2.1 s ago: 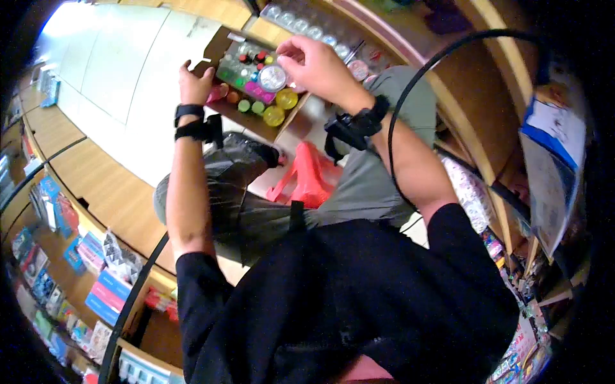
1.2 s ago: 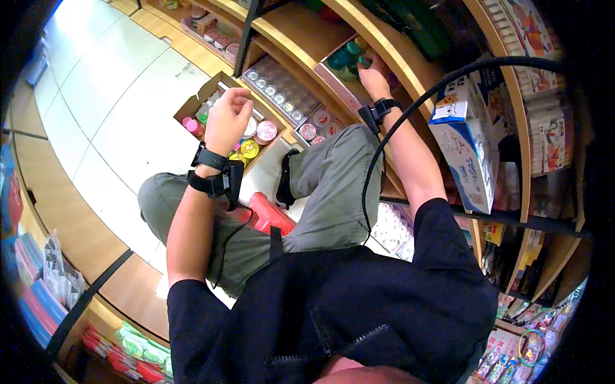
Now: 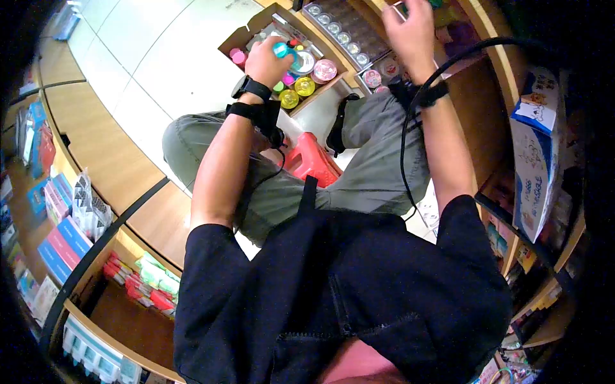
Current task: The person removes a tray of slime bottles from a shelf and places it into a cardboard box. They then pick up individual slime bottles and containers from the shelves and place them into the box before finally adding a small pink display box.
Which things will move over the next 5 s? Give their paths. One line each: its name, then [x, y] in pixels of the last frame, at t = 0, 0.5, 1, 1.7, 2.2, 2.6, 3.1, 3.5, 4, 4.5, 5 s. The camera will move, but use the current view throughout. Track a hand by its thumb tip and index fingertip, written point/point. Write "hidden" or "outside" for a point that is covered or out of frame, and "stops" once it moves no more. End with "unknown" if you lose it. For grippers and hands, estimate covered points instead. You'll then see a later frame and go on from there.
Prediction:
teal slime bottle: [286, 55] [255, 63] [259, 65] [250, 66] stops
teal slime bottle: hidden hidden hidden [410, 18] [323, 51] [313, 50] [280, 68] hidden hidden hidden hidden
purple slime bottle: [455, 33] [455, 33] [455, 33] [455, 33] [455, 33] [455, 33] [458, 36] [453, 33] [458, 32] [436, 32] [393, 44]
left hand: [290, 52]/[280, 40] [257, 57]/[239, 61] [261, 65]/[246, 56] [281, 20]/[267, 1] [321, 60]/[327, 28] [317, 55]/[319, 28] [283, 68]/[275, 56] [274, 72]/[268, 63] stops
right hand: [392, 8]/outside [416, 7]/[422, 10] [431, 3]/outside [426, 0]/outside [325, 54]/[333, 30] [314, 48]/[324, 21] [452, 36]/[472, 29] [460, 23]/[470, 24] [452, 21]/[470, 21] [436, 37]/[447, 23] [397, 46]/[406, 25]

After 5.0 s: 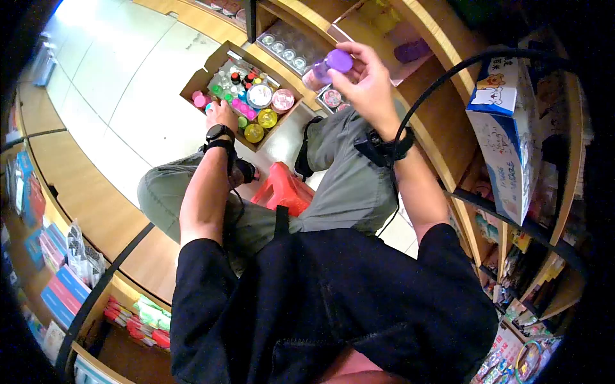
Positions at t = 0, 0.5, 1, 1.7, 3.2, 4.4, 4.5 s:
purple slime bottle: [330, 67] [261, 99] [230, 105] [235, 106] [246, 126] stops
purple slime bottle: [411, 51] [411, 51] [411, 51] [411, 51] [263, 107] [245, 144] [245, 144]
left hand: [230, 109]/[226, 105] [271, 105]/[268, 67] [237, 101]/[231, 85] [238, 108]/[236, 107] [212, 82]/[211, 67] [179, 79]/[178, 74] [181, 78]/[181, 73]
right hand: [332, 70]/[339, 45] [274, 85]/[279, 59] [319, 78]/[327, 53] [411, 60]/[433, 53] [269, 103]/[262, 85] [251, 135]/[249, 125] [254, 108]/[253, 98]

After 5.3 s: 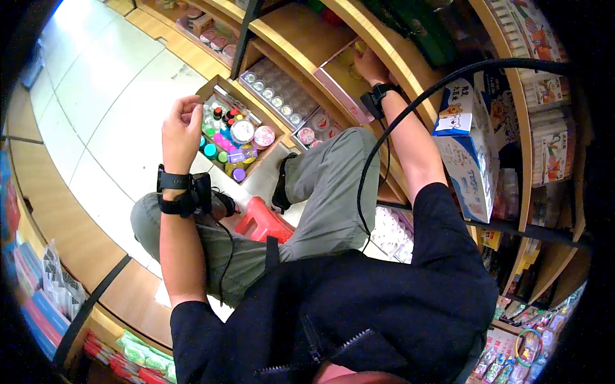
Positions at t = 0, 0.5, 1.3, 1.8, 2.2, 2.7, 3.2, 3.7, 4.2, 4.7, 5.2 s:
pair of yellow slime bottles: [359, 56] [362, 62] [239, 144] [251, 163] [249, 168] [255, 160] stops
pink display box: [354, 80] [354, 80] [354, 80] [354, 80] [354, 80] [362, 79] [334, 77] [239, 124] [223, 109] [226, 115] [231, 122]
left hand: [200, 103]/[197, 97] [199, 101]/[198, 96] [205, 115]/[195, 100] [212, 110]/[204, 98] [216, 110]/[207, 99] [222, 113]/[216, 99] [220, 114]/[212, 101] [153, 116]/[148, 110] [159, 109]/[155, 103] [161, 103]/[159, 95] [151, 102]/[149, 94]
right hand: [351, 48]/[366, 34] [350, 56]/[362, 42] [237, 148]/[231, 133] [251, 158]/[243, 157] [260, 167]/[244, 161] [379, 104]/[383, 109] [352, 119]/[349, 122] [281, 136]/[282, 132] [259, 106]/[261, 105] [253, 113]/[263, 107] [283, 101]/[288, 99]

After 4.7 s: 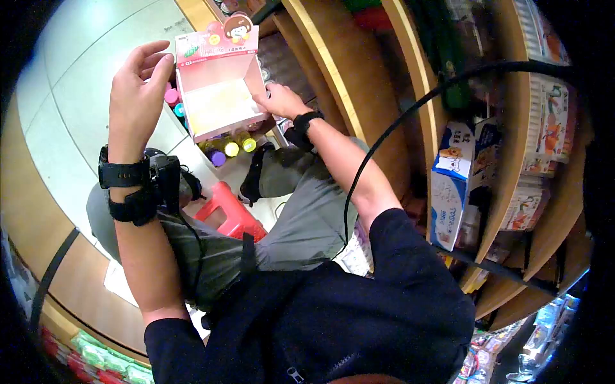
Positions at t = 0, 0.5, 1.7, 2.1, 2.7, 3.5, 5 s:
left hand: [169, 54]/[167, 43] [159, 48]/[157, 37] [167, 47]/[164, 32] [157, 42]/[155, 30] [162, 46]/[161, 34] [200, 51]/[199, 39] [193, 240]/[176, 217]
right hand: [256, 95]/[265, 90] [292, 92]/[295, 89] [359, 51]/[366, 44] [353, 29]/[357, 23] [354, 21]/[365, 26] [384, 162]/[383, 161] [315, 188]/[310, 186]

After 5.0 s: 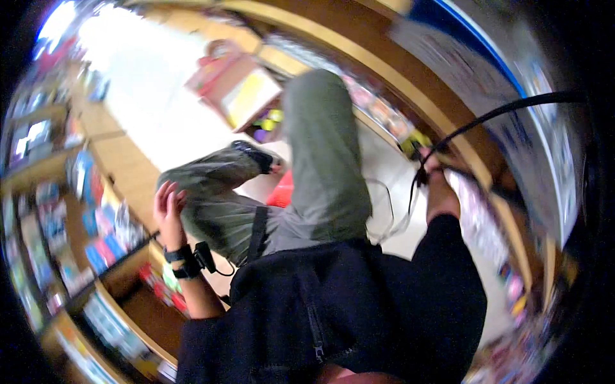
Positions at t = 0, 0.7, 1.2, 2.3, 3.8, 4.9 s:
yellow and black cloth: [415, 145] [416, 142] [423, 181] [422, 220] [461, 63] outside
left hand: [170, 191]/[167, 180] [163, 183]/[159, 172] [92, 155]/[88, 128] [203, 103]/[208, 96] [154, 88]/[161, 76] [170, 72]/[177, 64]
right hand: [417, 146]/[414, 145] [427, 147]/[426, 145] [445, 189]/[445, 187] [454, 236]/[458, 225] [450, 68]/[466, 50] [300, 1]/outside

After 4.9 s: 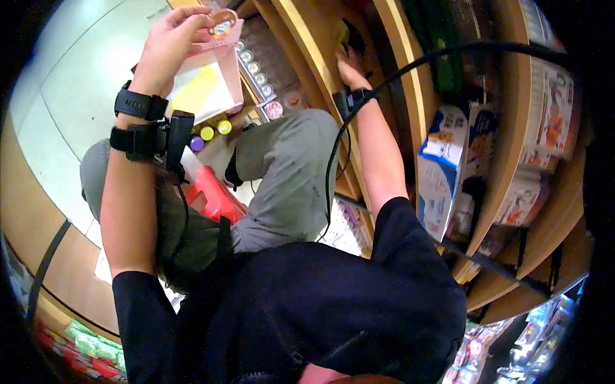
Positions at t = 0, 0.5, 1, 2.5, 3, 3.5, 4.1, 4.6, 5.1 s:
yellow and black cloth: [348, 38] [388, 168] [394, 158] [369, 142] [291, 6] outside outside [391, 156] [396, 133]
left hand: [202, 15]/[209, 10] [219, 48]/[225, 42] [202, 49]/[207, 43] [208, 35]/[211, 31] [186, 13]/[194, 7] [190, 8]/[195, 5] [212, 0]/outside [198, 15]/[204, 10] [208, 22]/[211, 20]
right hand: [334, 44]/[347, 40] [383, 169]/[390, 166] [387, 168]/[390, 165] [361, 151]/[368, 142] [302, 24]/[296, 7] outside [302, 14]/outside [383, 161]/[392, 155] [388, 137]/[396, 134]

